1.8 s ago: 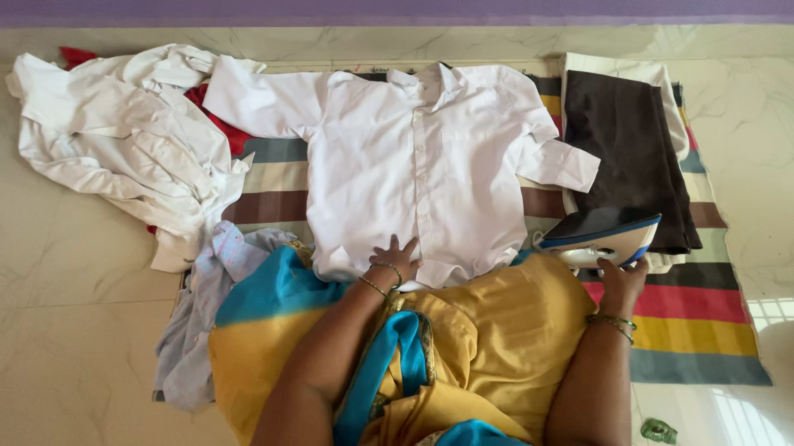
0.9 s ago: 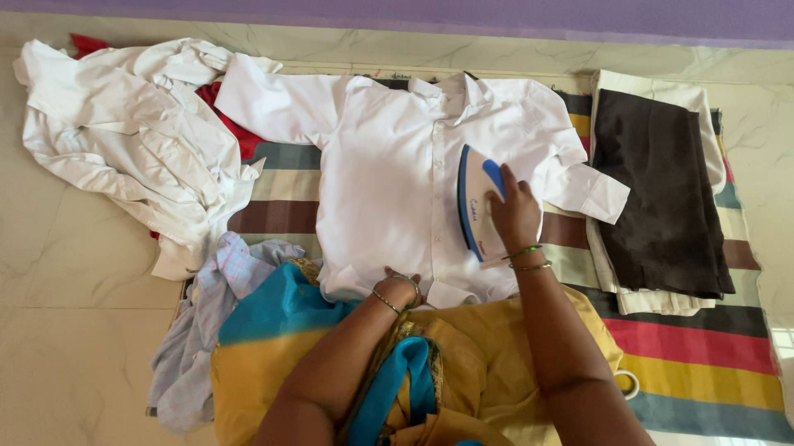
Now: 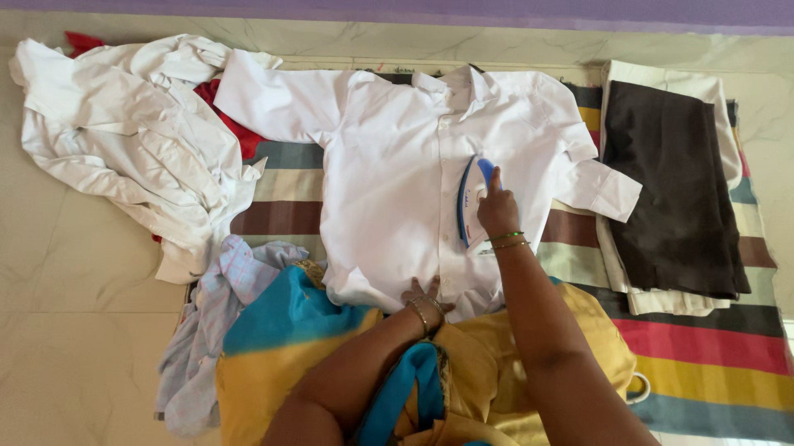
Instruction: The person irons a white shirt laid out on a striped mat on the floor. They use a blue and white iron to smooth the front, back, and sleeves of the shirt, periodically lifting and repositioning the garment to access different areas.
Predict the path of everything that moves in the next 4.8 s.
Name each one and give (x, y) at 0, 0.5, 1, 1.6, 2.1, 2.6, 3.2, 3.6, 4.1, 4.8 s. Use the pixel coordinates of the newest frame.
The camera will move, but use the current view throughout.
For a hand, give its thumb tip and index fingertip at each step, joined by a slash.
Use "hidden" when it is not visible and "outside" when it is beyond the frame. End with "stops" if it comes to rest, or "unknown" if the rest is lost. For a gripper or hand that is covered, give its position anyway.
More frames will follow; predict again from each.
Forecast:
blue and white iron: (476, 203) (474, 210) (470, 220) (469, 205) (462, 223) (417, 218) (413, 208) (402, 210) (398, 205) (386, 211)
left hand: (455, 309)/(439, 278) (456, 308)/(444, 284) (518, 325)/(508, 325) (528, 436)/(555, 444) unknown
right hand: (482, 201)/(502, 167) (482, 209)/(499, 173) (482, 225)/(495, 187) (481, 209)/(494, 169) (473, 236)/(478, 193) (426, 221)/(426, 181) (425, 212)/(422, 171) (414, 213)/(415, 172) (413, 205)/(409, 163) (401, 210)/(396, 171)

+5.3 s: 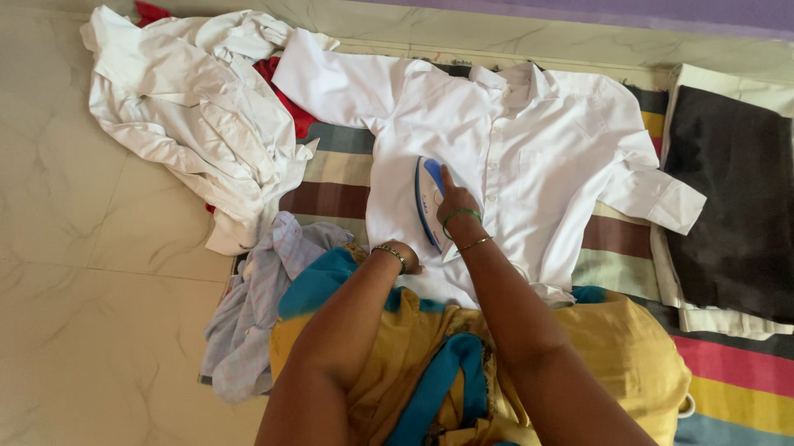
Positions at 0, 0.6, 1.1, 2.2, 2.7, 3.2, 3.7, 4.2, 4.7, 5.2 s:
blue and white iron: (433, 204) (430, 217) (428, 197) (430, 192) (432, 225) (433, 207) (435, 206) (434, 230) (432, 199) (434, 225)
right hand: (448, 205)/(446, 164) (447, 218)/(445, 176) (443, 199)/(443, 157) (445, 193)/(445, 151) (449, 230)/(447, 188) (448, 211)/(448, 169) (450, 208)/(450, 167) (449, 235)/(449, 193) (448, 201)/(448, 159) (450, 228)/(450, 186)

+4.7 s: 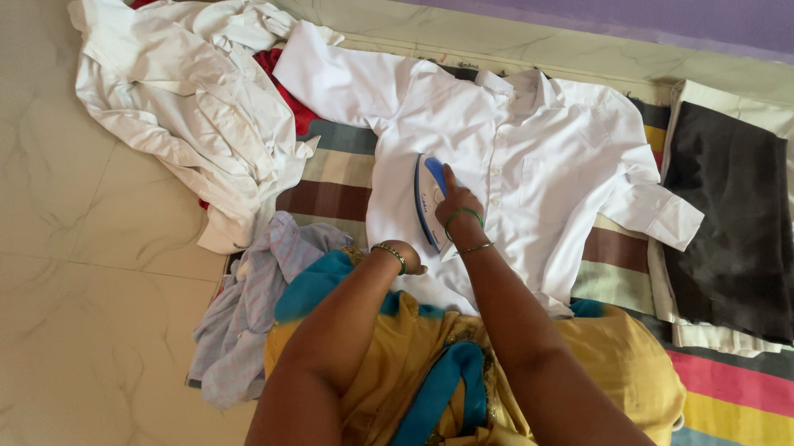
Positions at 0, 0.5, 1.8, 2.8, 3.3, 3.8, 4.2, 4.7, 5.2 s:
blue and white iron: (432, 202) (433, 227) (428, 223) (425, 203) (426, 229) (428, 221) (425, 202) (433, 237) (505, 244)
left hand: (425, 271)/(408, 267) (424, 268)/(412, 261) (415, 253)/(406, 231) (415, 257)/(403, 232) (412, 254)/(405, 235) (412, 255)/(405, 235) (415, 255)/(404, 232) (415, 251)/(405, 228) (419, 246)/(409, 230)
right hand: (447, 204)/(449, 162) (448, 231)/(450, 189) (444, 226)/(445, 183) (441, 206)/(442, 165) (442, 235)/(444, 191) (443, 224)/(445, 181) (440, 206)/(442, 163) (447, 243)/(448, 200) (516, 248)/(539, 210)

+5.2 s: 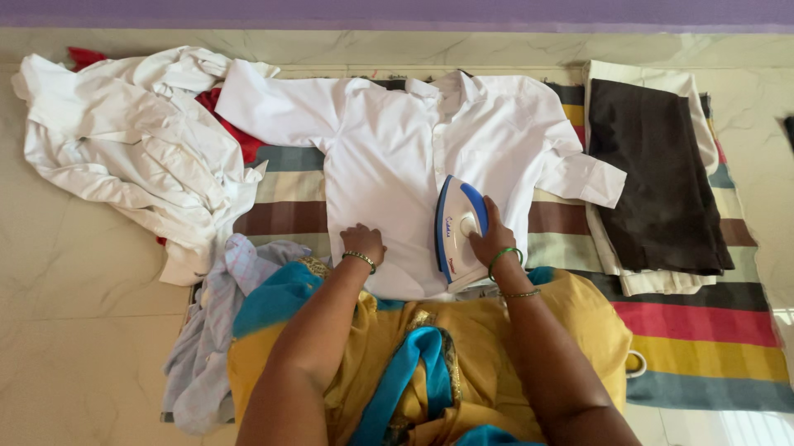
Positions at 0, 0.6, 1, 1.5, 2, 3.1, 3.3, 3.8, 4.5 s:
blue and white iron: (462, 232) (505, 179) (498, 186) (497, 200) (518, 213) (591, 198) (607, 193) (612, 190) (526, 189)
white button-up collared shirt: (434, 182) (431, 184) (428, 182) (423, 182) (433, 177) (425, 177) (419, 177) (424, 183) (420, 185)
left hand: (387, 248)/(377, 235) (389, 248)/(374, 233) (345, 236)/(325, 219) (294, 228)/(281, 217) (462, 295)/(470, 255) (504, 257)/(501, 242) (507, 257)/(499, 241) (532, 273)/(526, 270) (460, 299)/(456, 290)
right hand: (472, 234)/(488, 195) (511, 202)/(550, 168) (505, 203)/(539, 168) (505, 211)/(527, 175) (525, 216)/(551, 184) (595, 212)/(633, 183) (610, 213)/(651, 185) (614, 210)/(658, 180) (533, 202)/(563, 169)

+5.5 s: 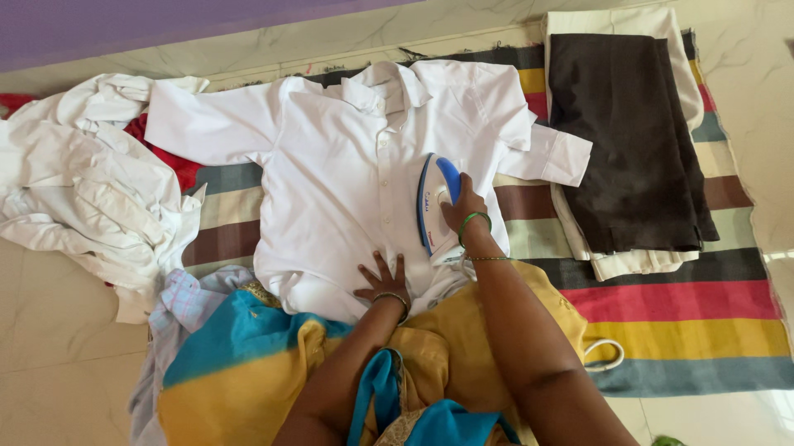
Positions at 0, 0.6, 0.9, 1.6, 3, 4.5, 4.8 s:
blue and white iron: (439, 204) (425, 209) (420, 210) (417, 203) (411, 216) (467, 163) (526, 172)
left hand: (400, 290)/(400, 254) (417, 293)/(400, 253) (412, 292)/(402, 251) (409, 298)/(402, 250) (410, 295)/(400, 246) (417, 286)/(402, 241) (413, 279)/(402, 239)
right hand: (443, 204)/(463, 174) (436, 213)/(449, 173) (436, 208)/(450, 172) (437, 198)/(447, 159) (432, 212)/(445, 173) (491, 177)/(503, 168) (545, 190)/(558, 185)

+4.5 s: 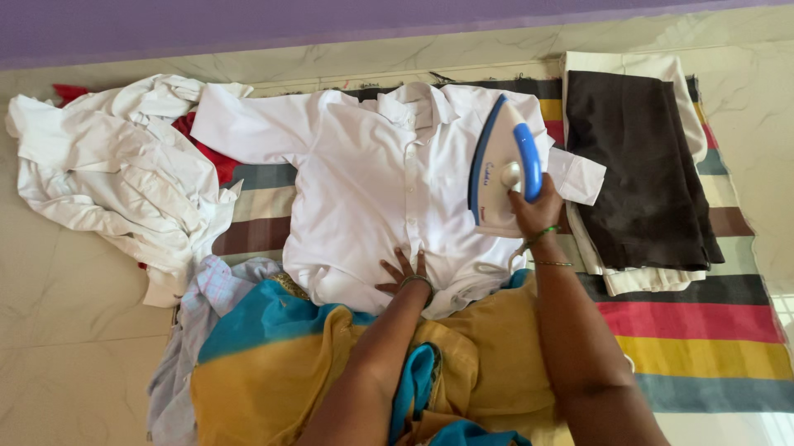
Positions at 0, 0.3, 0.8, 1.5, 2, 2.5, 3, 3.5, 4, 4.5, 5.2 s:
blue and white iron: (504, 167) (556, 179) (565, 196) (595, 245) (598, 253) stops
white button-up collared shirt: (409, 198) (409, 198) (409, 198) (409, 198) (409, 198) (413, 196) (427, 198) (465, 194) (448, 241) (308, 256) (424, 244)
left hand: (432, 294)/(419, 250) (428, 287)/(419, 249) (427, 285)/(418, 249) (434, 279)/(425, 245) (432, 282)/(420, 249) (318, 237)/(279, 242) (393, 206)/(388, 196) (421, 232)/(418, 212) (416, 239)/(403, 205) (327, 206)/(295, 173) (487, 297)/(504, 268)
right hand: (513, 191)/(524, 184) (562, 208)/(574, 204) (565, 218)/(576, 218) (575, 256)/(584, 251) (593, 289)/(605, 286) (432, 270)/(439, 262) (431, 252)/(444, 224) (480, 235)/(477, 220) (464, 343)/(436, 300) (418, 312)/(412, 307) (486, 229)/(502, 216)

